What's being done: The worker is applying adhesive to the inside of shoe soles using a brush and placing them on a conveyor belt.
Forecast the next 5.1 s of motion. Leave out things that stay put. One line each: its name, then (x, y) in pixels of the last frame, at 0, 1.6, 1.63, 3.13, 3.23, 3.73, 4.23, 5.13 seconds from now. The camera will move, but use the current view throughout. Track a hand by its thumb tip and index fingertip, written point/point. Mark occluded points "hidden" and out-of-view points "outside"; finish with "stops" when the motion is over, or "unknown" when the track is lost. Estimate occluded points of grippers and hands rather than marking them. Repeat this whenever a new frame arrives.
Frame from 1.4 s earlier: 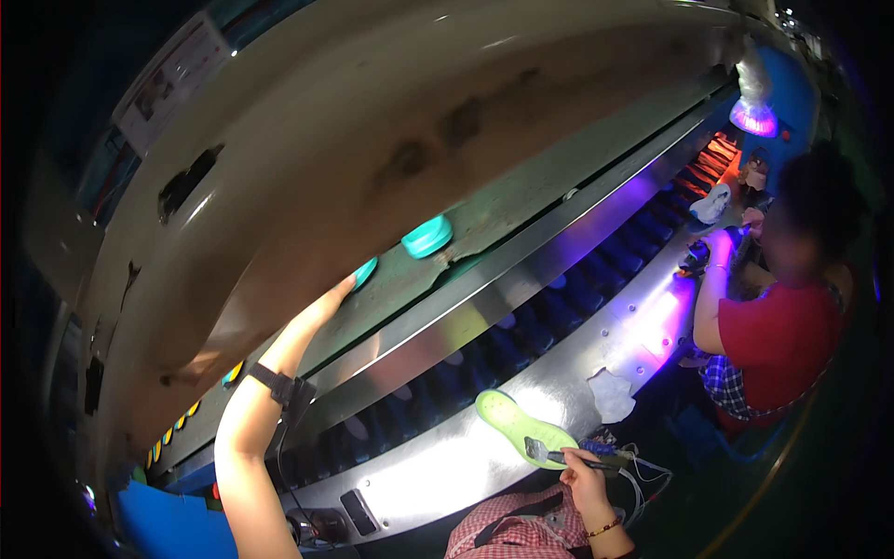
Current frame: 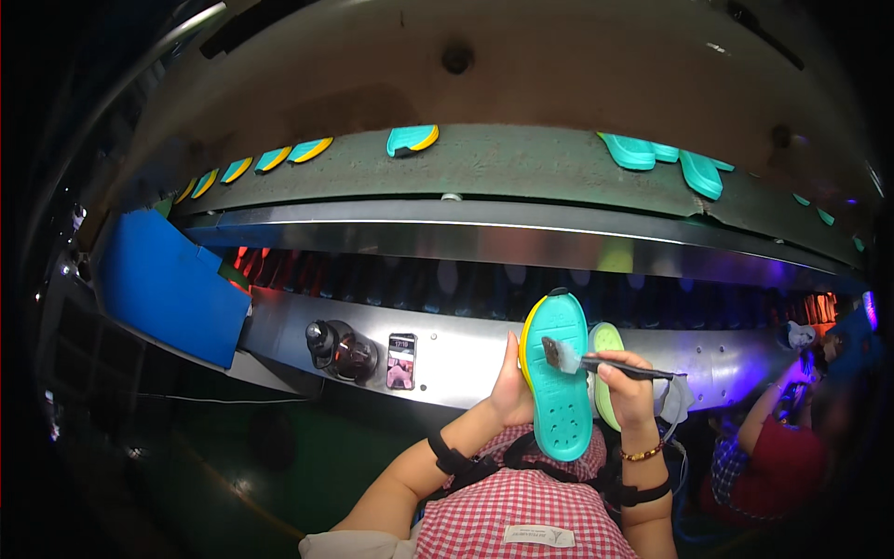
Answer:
black-handled glue brush: (603, 365) (588, 407) (593, 412) (619, 385) (620, 403) (612, 391) (585, 420) (590, 365)
teal sole with yellow trim: (557, 375) (494, 308) (493, 310) (572, 352) (559, 346) (516, 328) (511, 332) (537, 283)
left hand: (507, 332)/(573, 339) (419, 290)/(511, 271) (418, 290)/(511, 269) (539, 323)/(562, 345) (525, 319)/(553, 338) (466, 284)/(533, 292) (454, 300)/(529, 291) (475, 299)/(548, 284)
right hand: (602, 370)/(598, 353) (580, 407)/(579, 390) (583, 409)/(581, 392) (619, 400)/(607, 386) (616, 409)/(606, 393) (602, 404)/(603, 381) (574, 419)/(572, 402) (595, 381)/(591, 360)

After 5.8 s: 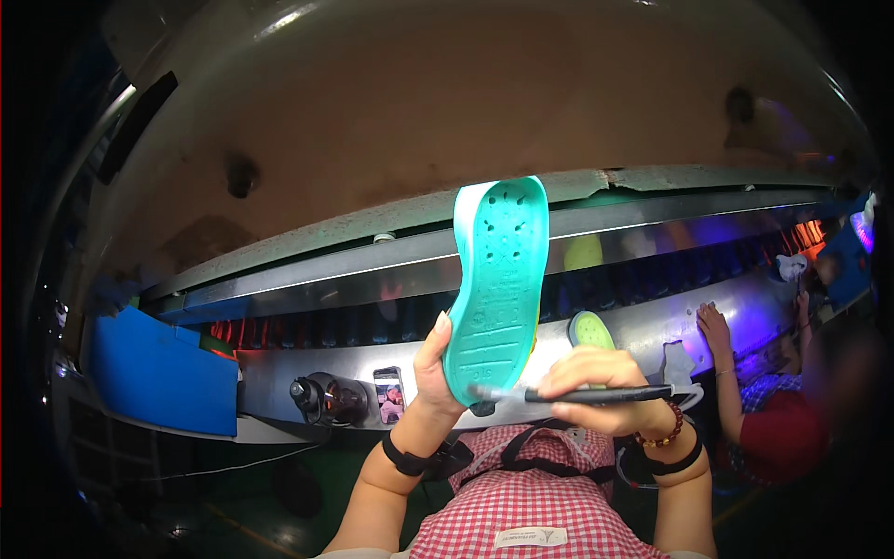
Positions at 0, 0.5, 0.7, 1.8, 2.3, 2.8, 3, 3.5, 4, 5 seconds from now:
black-handled glue brush: (566, 395) (586, 423) (578, 422) (586, 360) (610, 394) (622, 367) (611, 370) (627, 355) (572, 344) (564, 389)
teal sole with yellow trim: (497, 293) (549, 368) (547, 379) (535, 347) (509, 334) hidden hidden hidden hidden hidden
teal sole with yellow trim: hidden hidden hidden hidden hidden hidden hidden (460, 279) (522, 376) (507, 360)
left hand: (441, 313)/(495, 294) (518, 351)/(546, 353) (526, 359)/(546, 364) (502, 346)/(532, 340) (460, 338)/(488, 322) (417, 172)/(431, 159) (477, 198)/(465, 188) (444, 319)/(444, 289) (459, 349)/(539, 340) (442, 333)/(520, 324)
right hand: (552, 416)/(545, 400) (579, 430)/(554, 429) (584, 428)/(558, 428) (582, 360)/(576, 349) (614, 401)/(600, 392) (625, 373)/(622, 353) (610, 382)/(611, 362) (628, 363)/(629, 347) (570, 348)/(564, 335) (558, 404)/(551, 387)

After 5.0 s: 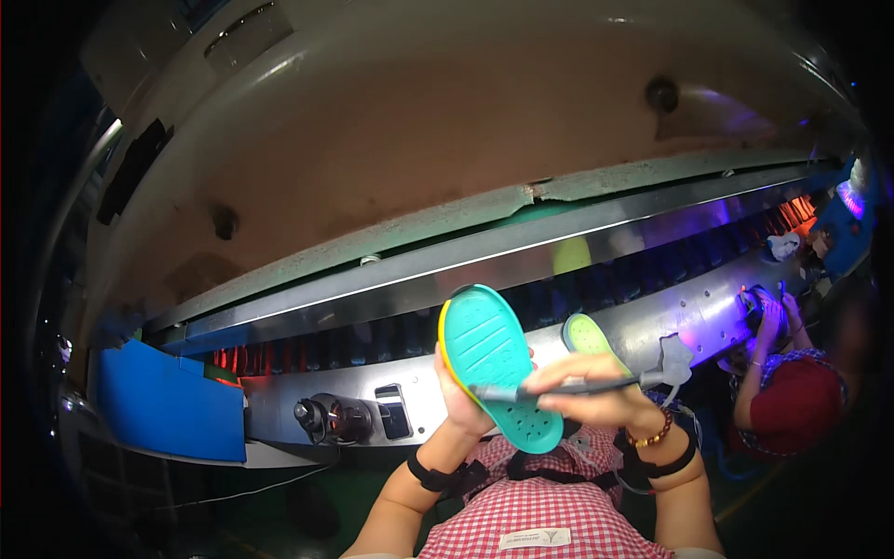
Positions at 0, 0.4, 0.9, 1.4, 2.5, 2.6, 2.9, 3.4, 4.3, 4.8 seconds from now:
black-handled glue brush: (552, 390) (572, 424) (557, 384) (576, 436) (555, 390) (550, 385) (548, 453) (542, 435) (547, 392) (558, 442)
teal sole with yellow trim: (497, 368) (444, 349) (484, 311) (542, 357) (487, 384) (488, 386) (456, 375) (441, 358) (474, 310) (517, 334)
left hand: (432, 346)/(507, 332) (370, 346)/(448, 308) (420, 352)/(482, 322) (491, 365)/(525, 358) (416, 349)/(497, 331) (422, 351)/(502, 333) (386, 356)/(453, 325) (368, 358)/(440, 314) (418, 345)/(479, 316) (457, 337)/(513, 336)
right hand: (547, 405)/(538, 389) (561, 430)/(550, 415) (555, 402)/(546, 387) (574, 444)/(554, 434) (548, 411)/(539, 391) (540, 407)/(532, 387) (543, 462)/(533, 454) (539, 449)/(524, 435) (543, 409)/(531, 390) (551, 463)/(535, 449)

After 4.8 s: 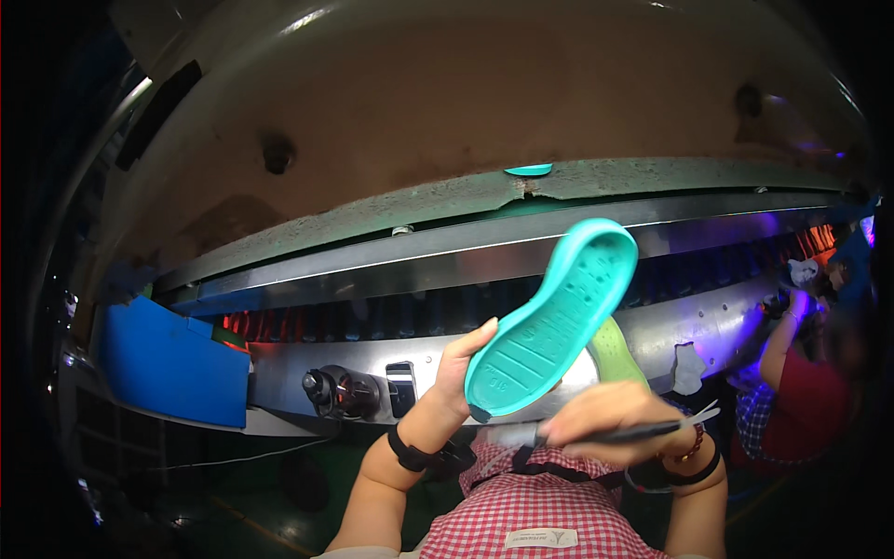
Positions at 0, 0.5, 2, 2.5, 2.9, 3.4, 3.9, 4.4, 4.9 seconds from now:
black-handled glue brush: (584, 436) (596, 426) (603, 351) (632, 377) (600, 401) (589, 396) (602, 404) (613, 401) (595, 383)
teal sole with yellow trim: (552, 321) (553, 377) (549, 366) (436, 287) hidden hidden hidden hidden hidden
left hand: (491, 318)/(547, 324) (528, 362)/(553, 360) (520, 363)/(550, 362) (379, 294)/(431, 268) (369, 143)/(393, 137) (414, 139)/(421, 141) (386, 231)/(384, 218) (435, 205)/(440, 184) (495, 181)/(482, 172)
right hand: (574, 457)/(562, 442) (600, 430)/(576, 428) (601, 354)/(599, 342) (648, 377)/(637, 366) (611, 401)/(599, 395) (596, 395)/(585, 391) (606, 403)/(596, 397) (619, 404)/(610, 397) (600, 381)/(590, 376)

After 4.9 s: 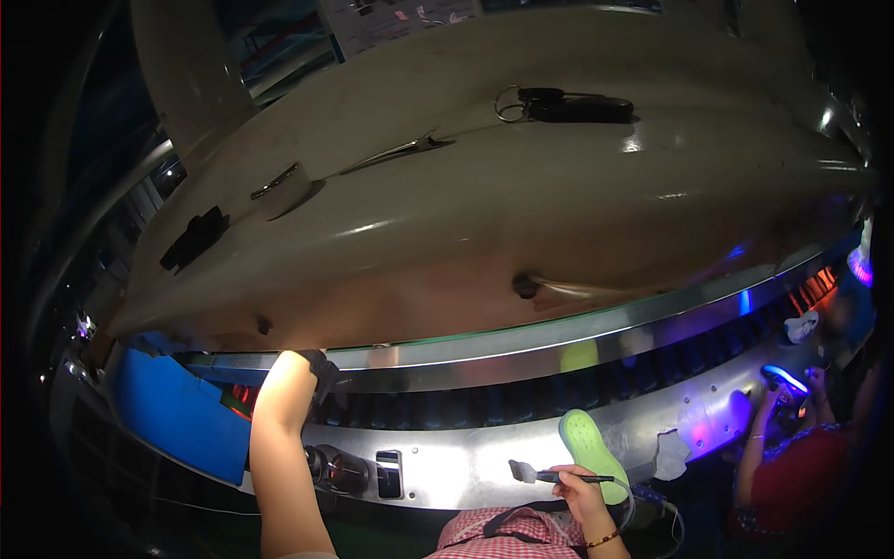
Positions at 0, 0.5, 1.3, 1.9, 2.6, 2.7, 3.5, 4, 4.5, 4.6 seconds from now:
black-handled glue brush: (559, 477) (568, 478) (605, 452) (528, 446) (489, 478) (484, 511) (491, 516) (519, 486) (506, 524) (516, 534)
teal sole with yellow trim: hidden hidden (494, 389) (501, 475) (488, 476) (476, 472) (422, 439) (440, 423) (534, 456) (529, 464)
left hand: (447, 309)/(440, 300) (500, 269)/(497, 259) (462, 444)/(480, 409) (438, 449)/(506, 445) (429, 442)/(483, 437) (421, 438)/(478, 434) (348, 432)/(415, 407) (373, 420)/(440, 399) (461, 458)/(500, 456) (462, 462)/(500, 466)
right hand: (563, 475)/(554, 470) (573, 478)/(566, 471) (604, 459)/(605, 445) (523, 450)/(523, 437) (482, 483)/(480, 468) (473, 509)/(467, 495) (487, 522)/(479, 508) (516, 497)/(509, 482) (508, 534)/(494, 521) (517, 549)/(502, 540)

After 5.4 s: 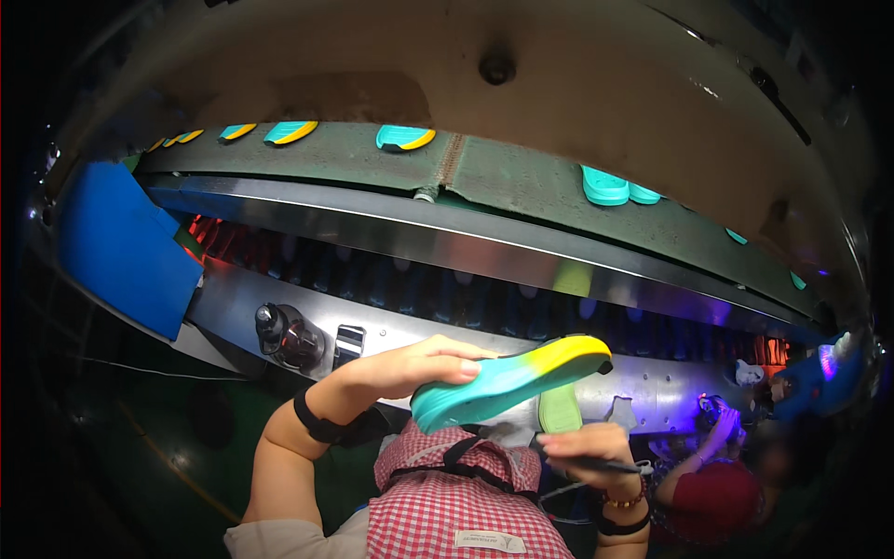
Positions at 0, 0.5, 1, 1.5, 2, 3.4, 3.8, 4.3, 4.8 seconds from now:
black-handled glue brush: (573, 457) (538, 411) (528, 461) (563, 405) (547, 426) (578, 418) (536, 419) (547, 393) (541, 423)
teal sole with yellow trim: (511, 383) (484, 372) (466, 345) (489, 310) (508, 292) (517, 381) (526, 368) (496, 359) (503, 358)
left hand: (474, 359)/(510, 361) (421, 317)/(515, 328) (394, 305)/(488, 290) (425, 289)/(513, 286) (454, 302)/(518, 302) (500, 363)/(518, 367) (494, 345)/(522, 358) (470, 345)/(497, 355) (474, 339)/(495, 344)
right hand: (559, 460)/(559, 447) (529, 420)/(533, 408) (510, 457)/(512, 438) (559, 419)/(558, 399) (536, 434)/(535, 413) (571, 435)/(564, 421) (532, 426)/(525, 411) (535, 384)/(536, 373) (548, 428)/(537, 420)

